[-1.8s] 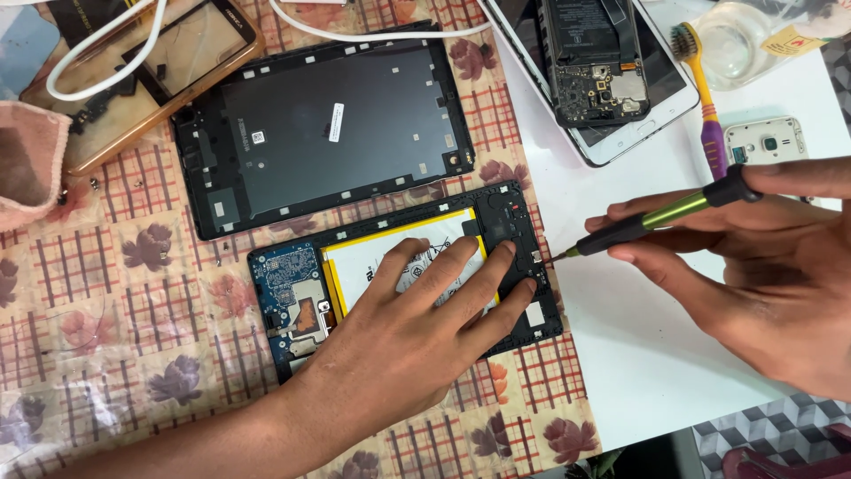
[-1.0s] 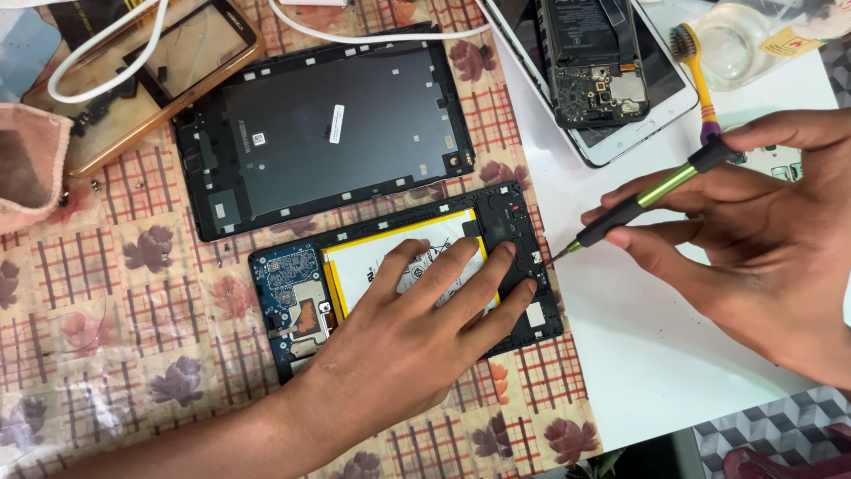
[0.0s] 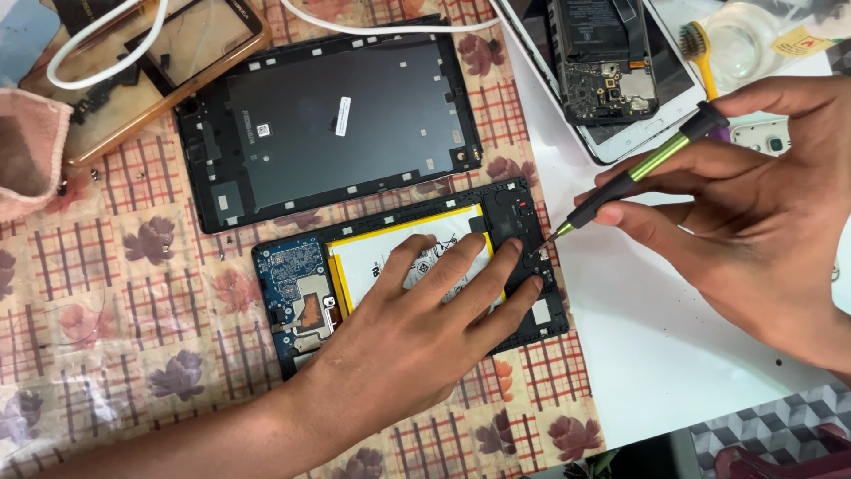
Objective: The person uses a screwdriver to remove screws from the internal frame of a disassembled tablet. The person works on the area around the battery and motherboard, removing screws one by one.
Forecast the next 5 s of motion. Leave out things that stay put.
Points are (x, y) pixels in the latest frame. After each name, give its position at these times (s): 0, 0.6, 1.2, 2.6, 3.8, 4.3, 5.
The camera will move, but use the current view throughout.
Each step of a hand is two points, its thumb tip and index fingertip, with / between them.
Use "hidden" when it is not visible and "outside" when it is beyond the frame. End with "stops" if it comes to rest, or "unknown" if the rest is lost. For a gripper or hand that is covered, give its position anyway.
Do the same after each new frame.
green and black screwdriver: (633, 174) (624, 172) (628, 171) (646, 197) (652, 213) (661, 241) (661, 264)
left hand: (477, 332)/(519, 286) (480, 336)/(519, 289) (481, 335)/(521, 288) (505, 303)/(518, 260) (508, 297)/(509, 281) (500, 290)/(503, 285) (499, 293)/(503, 288)
right hand: (627, 202)/(715, 101) (620, 201)/(704, 105) (622, 204)/(710, 93) (630, 235)/(627, 196) (626, 249)/(620, 205) (627, 273)/(628, 230) (626, 300)/(623, 250)

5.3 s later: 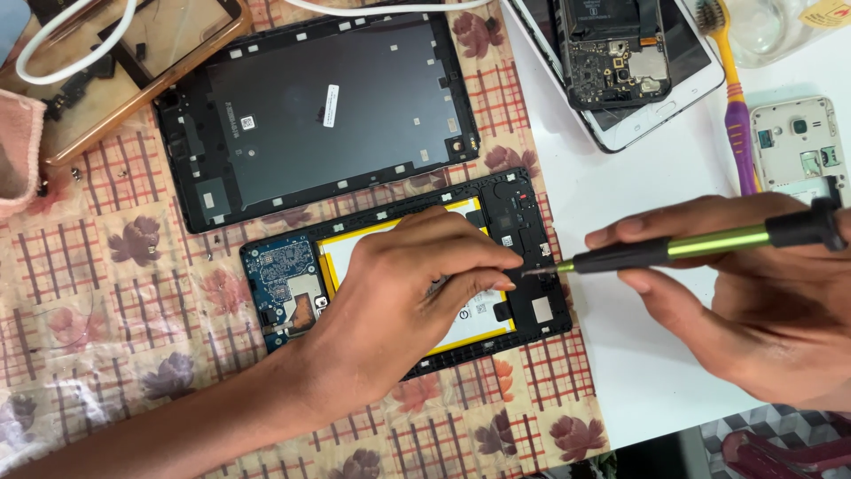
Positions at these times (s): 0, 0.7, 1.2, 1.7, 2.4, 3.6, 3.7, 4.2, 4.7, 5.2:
green and black screwdriver: (681, 247) (634, 220) (631, 234) (642, 241) (651, 229) (652, 217) (653, 217) (666, 218) (655, 224) (652, 223)
left hand: (503, 284)/(514, 261) (503, 271)/(508, 253) (502, 271)/(506, 258) (502, 273)/(506, 258) (502, 277)/(506, 261) (522, 301)/(532, 261) (526, 315)/(532, 258) (511, 309)/(523, 263) (480, 311)/(509, 262) (481, 311)/(509, 263)
right hand: (643, 285)/(641, 232) (609, 253)/(743, 188) (613, 259)/(732, 212) (629, 259)/(738, 229) (642, 254)/(685, 232) (636, 241)/(759, 174) (634, 239)/(766, 172) (638, 241)/(683, 178) (634, 246)/(764, 176) (631, 246)/(762, 177)

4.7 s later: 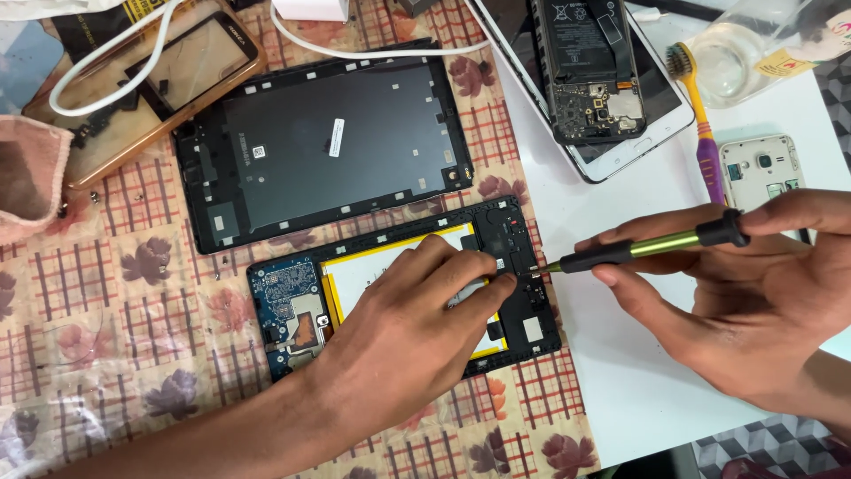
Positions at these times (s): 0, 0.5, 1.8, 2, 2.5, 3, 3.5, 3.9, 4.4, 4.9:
green and black screwdriver: (638, 249) (636, 249) (554, 218) (560, 234) (567, 229) (564, 224) (562, 225) (574, 229) (552, 228) (544, 239)
left hand: (475, 332)/(502, 284) (475, 332)/(502, 285) (465, 287)/(492, 272) (463, 282)/(491, 270) (471, 282)/(495, 268) (467, 277)/(492, 263) (460, 282)/(495, 262) (450, 284)/(491, 260) (449, 281)/(487, 260) (447, 279)/(482, 260)
right hand: (620, 270)/(734, 205) (618, 270)/(732, 207) (575, 256)/(613, 194) (546, 260)/(617, 198) (581, 274)/(614, 232) (553, 242)/(627, 183) (552, 260)/(614, 209) (550, 249)/(644, 187) (564, 252)/(597, 214) (555, 270)/(587, 239)

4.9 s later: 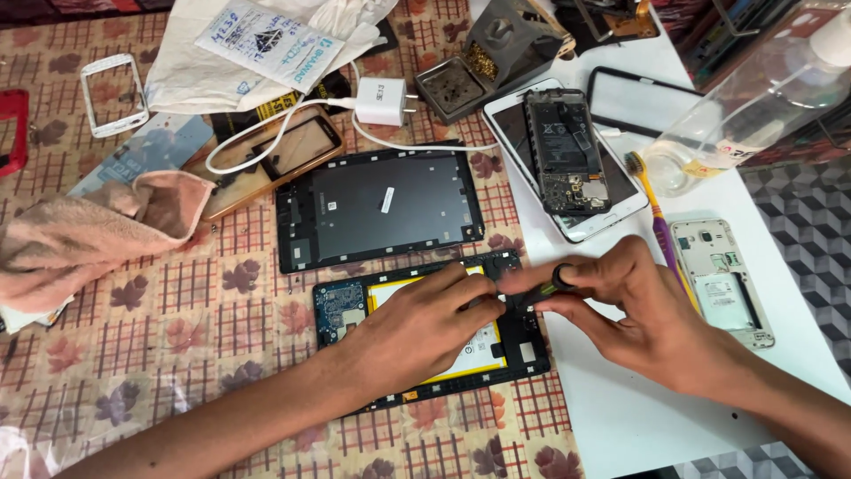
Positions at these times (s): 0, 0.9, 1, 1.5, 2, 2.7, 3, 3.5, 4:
green and black screwdriver: (544, 290) (559, 296) (555, 292) (556, 293) (559, 285) (564, 290) (594, 235) (562, 235) (560, 239)
left hand: (462, 327)/(493, 310) (449, 274)/(474, 266) (437, 271)/(461, 266) (448, 270)/(472, 276) (450, 272)/(478, 277) (453, 275)/(477, 282) (451, 276)/(476, 284) (453, 281)/(479, 293) (449, 283)/(479, 295)
right hand: (554, 319)/(578, 289) (551, 321)/(609, 284) (570, 332)/(597, 296) (557, 319)/(597, 281) (562, 322)/(597, 281) (554, 304)/(614, 257) (590, 258)/(659, 212) (555, 257)/(608, 210) (557, 259)/(614, 213)

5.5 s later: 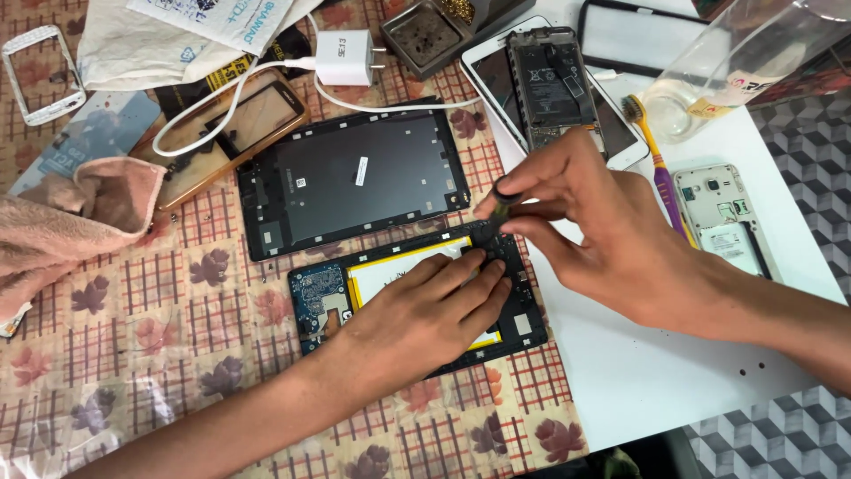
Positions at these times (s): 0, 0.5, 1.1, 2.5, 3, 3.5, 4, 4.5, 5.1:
green and black screwdriver: (499, 213) (527, 210) (538, 191) (531, 187) (531, 188) (531, 196) (542, 189) (578, 206) (565, 220)
left hand: (461, 317)/(496, 281) (463, 320)/(496, 285) (459, 321)/(496, 284) (464, 324)/(499, 287) (462, 324)/(500, 287) (465, 322)/(499, 285) (469, 323)/(502, 288) (471, 324)/(502, 289) (471, 337)/(510, 301)
right hand: (515, 223)/(527, 176) (557, 230)/(573, 197) (534, 209)/(578, 151) (526, 215)/(571, 136) (542, 221)/(565, 168) (528, 219)/(569, 151) (549, 216)/(591, 151) (576, 243)/(626, 149) (568, 253)/(599, 162)

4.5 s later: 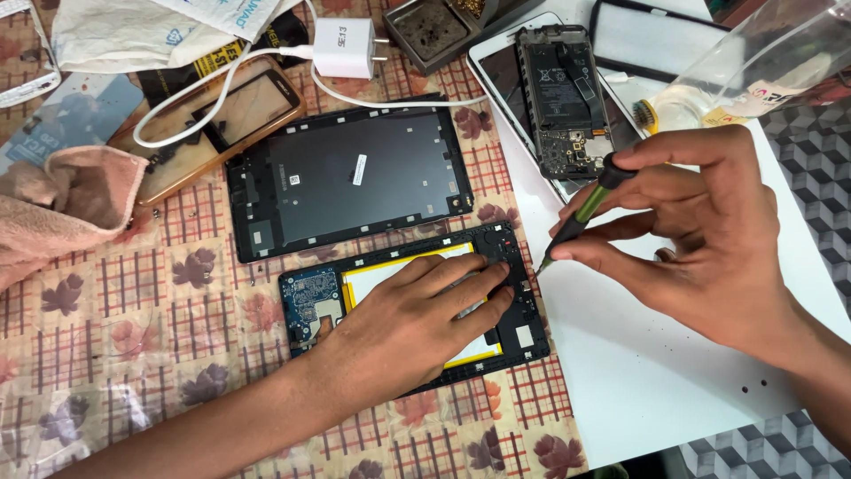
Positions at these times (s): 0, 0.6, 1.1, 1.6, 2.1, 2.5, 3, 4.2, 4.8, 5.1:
green and black screwdriver: (585, 213) (569, 226) (563, 227) (562, 247) (565, 267) (574, 275) (573, 266) (568, 270) (579, 258) (613, 241)
left hand: (468, 329)/(500, 294) (467, 342)/(509, 306) (469, 343)/(511, 305) (470, 344)/(509, 308) (472, 338)/(510, 305) (452, 371)/(515, 312) (470, 336)/(520, 305) (459, 326)/(521, 306) (470, 388)/(465, 258) (497, 375)/(476, 276)
right hand: (581, 251)/(638, 157) (570, 260)/(608, 169) (568, 266)/(601, 177) (584, 275)/(598, 217) (575, 303)/(633, 246) (584, 305)/(614, 258) (591, 303)/(632, 261) (575, 322)/(620, 272) (593, 297)/(638, 245) (606, 274)/(684, 203)

